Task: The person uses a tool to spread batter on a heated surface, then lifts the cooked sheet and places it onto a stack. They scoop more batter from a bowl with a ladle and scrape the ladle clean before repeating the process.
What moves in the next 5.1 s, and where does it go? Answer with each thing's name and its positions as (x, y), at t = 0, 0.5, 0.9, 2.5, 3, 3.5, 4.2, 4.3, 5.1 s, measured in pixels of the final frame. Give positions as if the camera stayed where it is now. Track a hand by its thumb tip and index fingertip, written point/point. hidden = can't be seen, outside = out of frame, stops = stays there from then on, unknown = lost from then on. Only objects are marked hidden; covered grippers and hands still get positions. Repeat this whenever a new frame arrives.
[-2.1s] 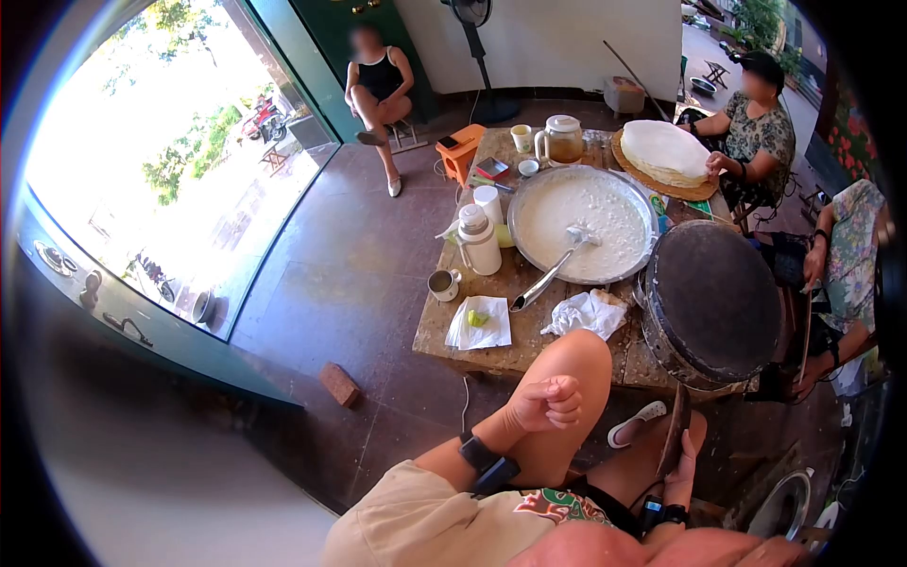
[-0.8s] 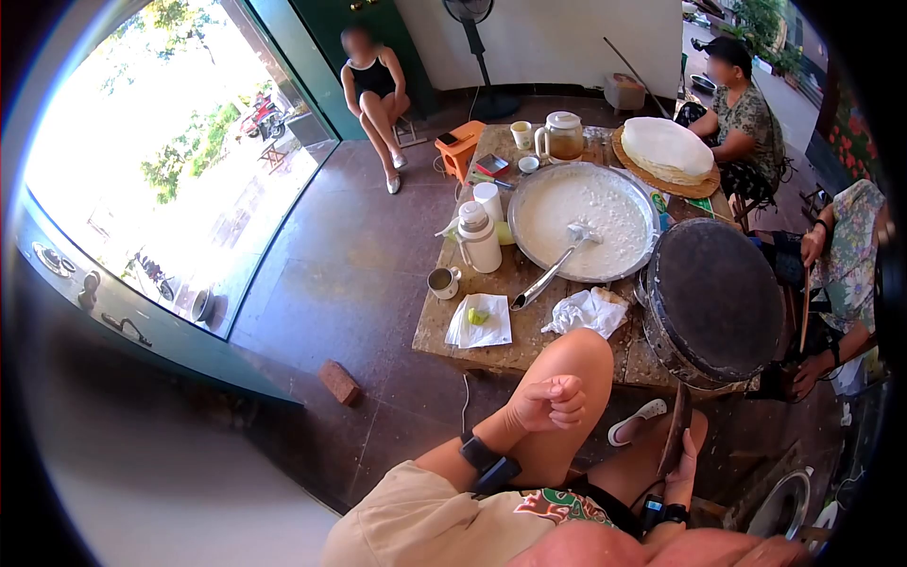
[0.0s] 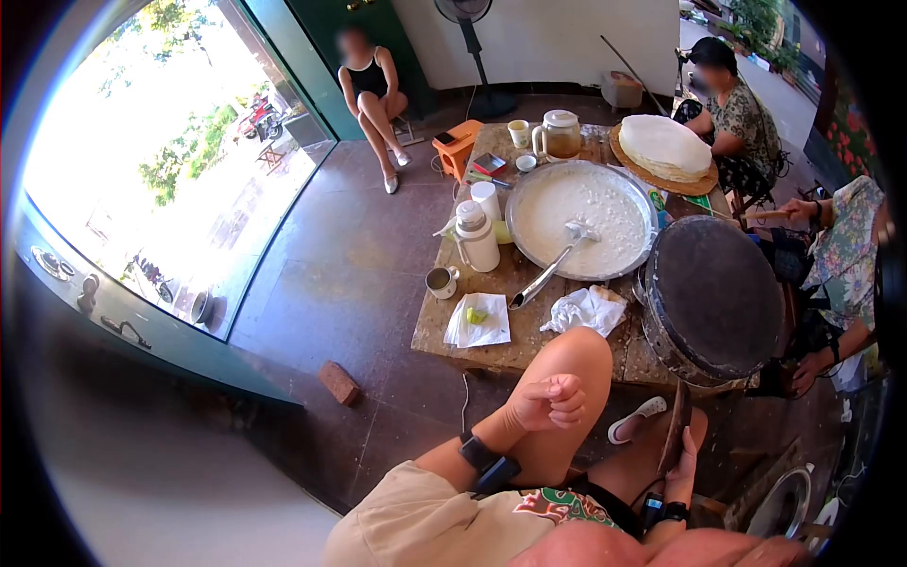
left hand: (559, 385)/(549, 399) (559, 386)/(554, 400) (561, 393)/(553, 405) (558, 387)/(544, 406) (558, 387)/(543, 406) (558, 386)/(547, 403) (560, 404)/(549, 401) stops

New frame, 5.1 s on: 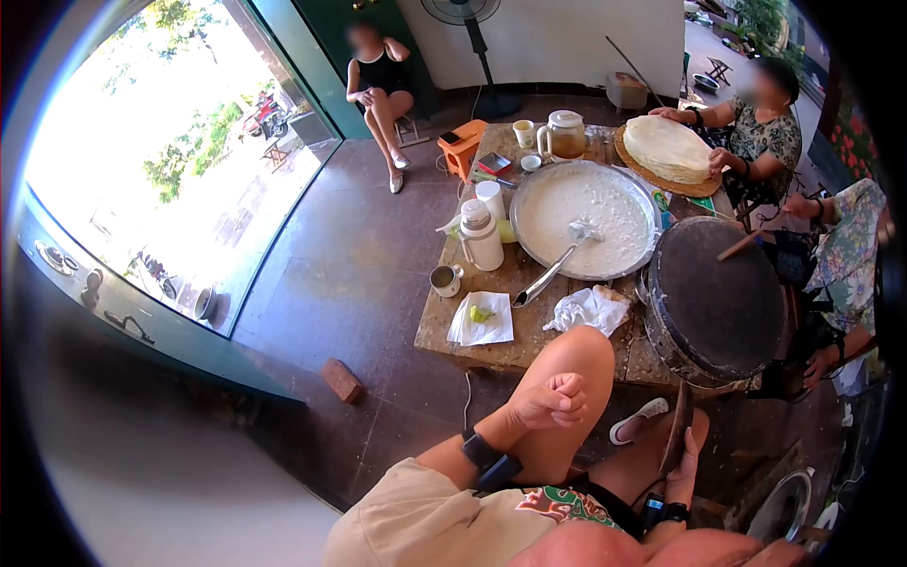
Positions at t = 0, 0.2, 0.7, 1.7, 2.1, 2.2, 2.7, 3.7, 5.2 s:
dark flat batter scraper: (677, 427) (677, 427) (678, 428) (679, 428) (680, 428) (680, 429) (680, 429) (662, 406) (664, 411)
right hand: (691, 428)/(679, 422) (690, 428)/(678, 422) (690, 428)/(679, 418) (692, 430)/(679, 426) (690, 430)/(677, 428) (691, 431)/(678, 429) (691, 430)/(678, 427) (675, 411)/(666, 408) (673, 411)/(663, 409)

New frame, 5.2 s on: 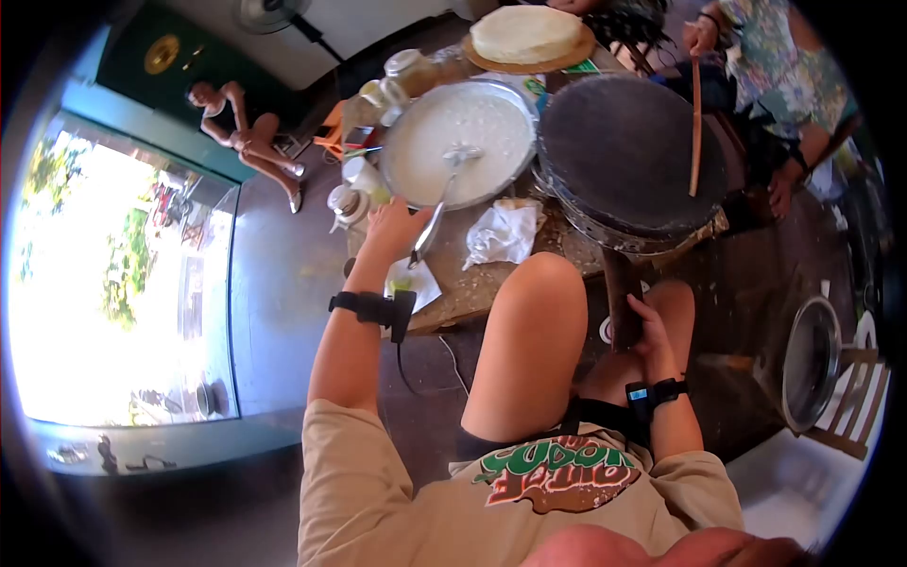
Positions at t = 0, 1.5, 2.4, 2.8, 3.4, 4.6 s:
long-handled metal ladle: (444, 198) (394, 133) (451, 160) (450, 175) (435, 189) (416, 174)
dark flat batter scraper: (622, 298) (620, 306) (618, 301) (607, 302) (503, 123) (476, 139)
left hand: (426, 214)/(405, 204) (409, 204)/(393, 198) (445, 184)/(439, 190) (443, 182)/(450, 192) (437, 209)/(434, 214) (428, 189)/(418, 196)
right hand: (631, 295)/(621, 295) (631, 302)/(625, 291) (628, 297)/(622, 287) (621, 301)/(615, 279) (504, 114)/(515, 94) (479, 131)/(487, 132)

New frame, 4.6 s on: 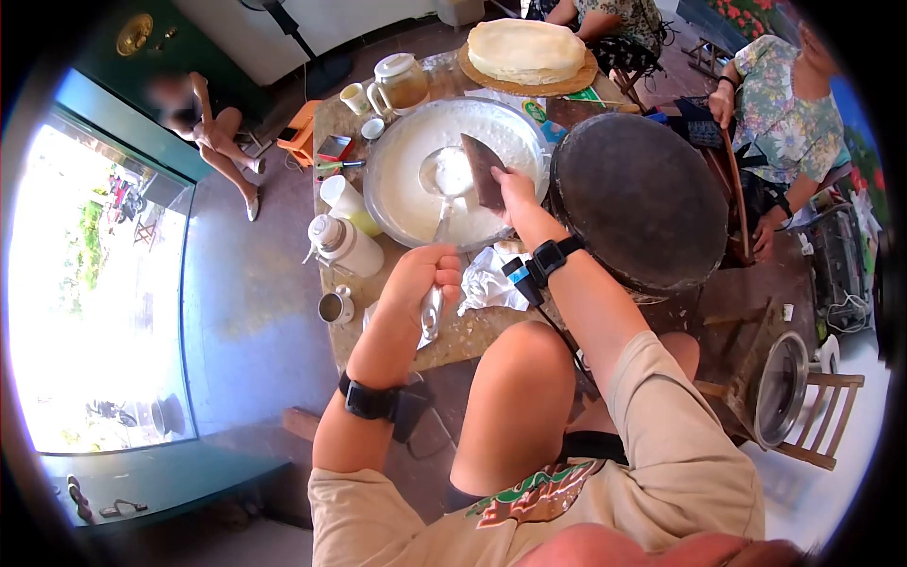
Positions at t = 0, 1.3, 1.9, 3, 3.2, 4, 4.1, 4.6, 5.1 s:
long-handled metal ladle: (442, 227) (412, 205) (375, 200) (345, 198) (347, 201) (366, 197) (360, 194) (362, 213) (381, 240)
dark flat batter scraper: (485, 172) (500, 127) (490, 181) (501, 162) (509, 146) (499, 180) (501, 181) (506, 143) (502, 122)
left hand: (451, 244)/(441, 253) (406, 215)/(407, 226) (385, 197)/(391, 207) (335, 190)/(355, 210) (323, 200)/(347, 227) (346, 202)/(369, 220) (342, 198)/(369, 217) (349, 229)/(364, 244) (370, 255)/(382, 269)
right hand: (491, 165)/(496, 164) (516, 115)/(514, 119) (517, 196)/(498, 186) (515, 151)/(514, 139) (513, 132)/(508, 125) (504, 165)/(499, 159) (507, 164)/(505, 156) (521, 141)/(527, 125) (518, 121)/(523, 105)

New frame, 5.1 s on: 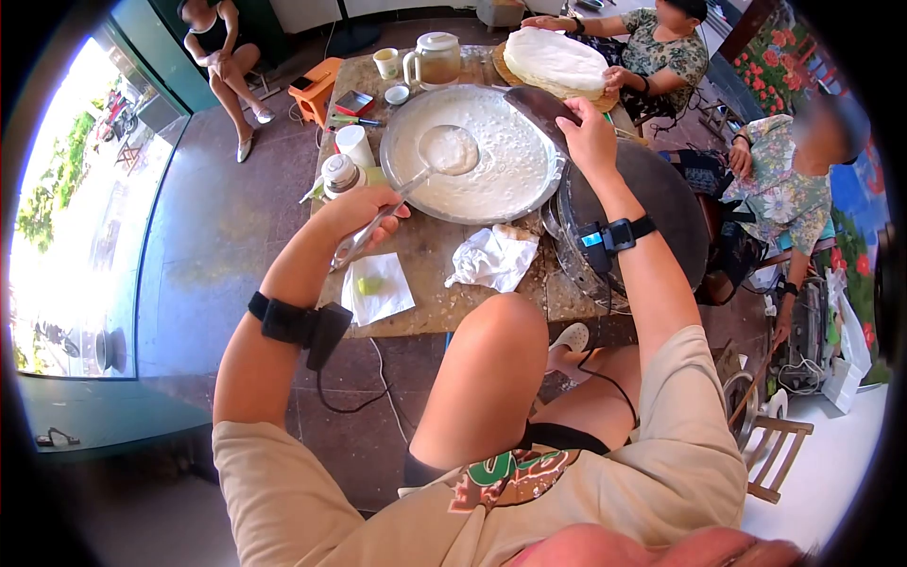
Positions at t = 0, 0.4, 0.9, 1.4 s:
long-handled metal ladle: (411, 184) (424, 192) (425, 192) (439, 194)
dark flat batter scraper: (543, 115) (519, 163) (542, 174) (581, 167)
left hand: (397, 196)/(403, 213) (407, 202)/(419, 218) (408, 201)/(420, 216) (419, 203)/(431, 218)
right hand: (558, 119)/(566, 106) (531, 157)/(540, 148) (554, 168)/(563, 157) (597, 163)/(604, 153)

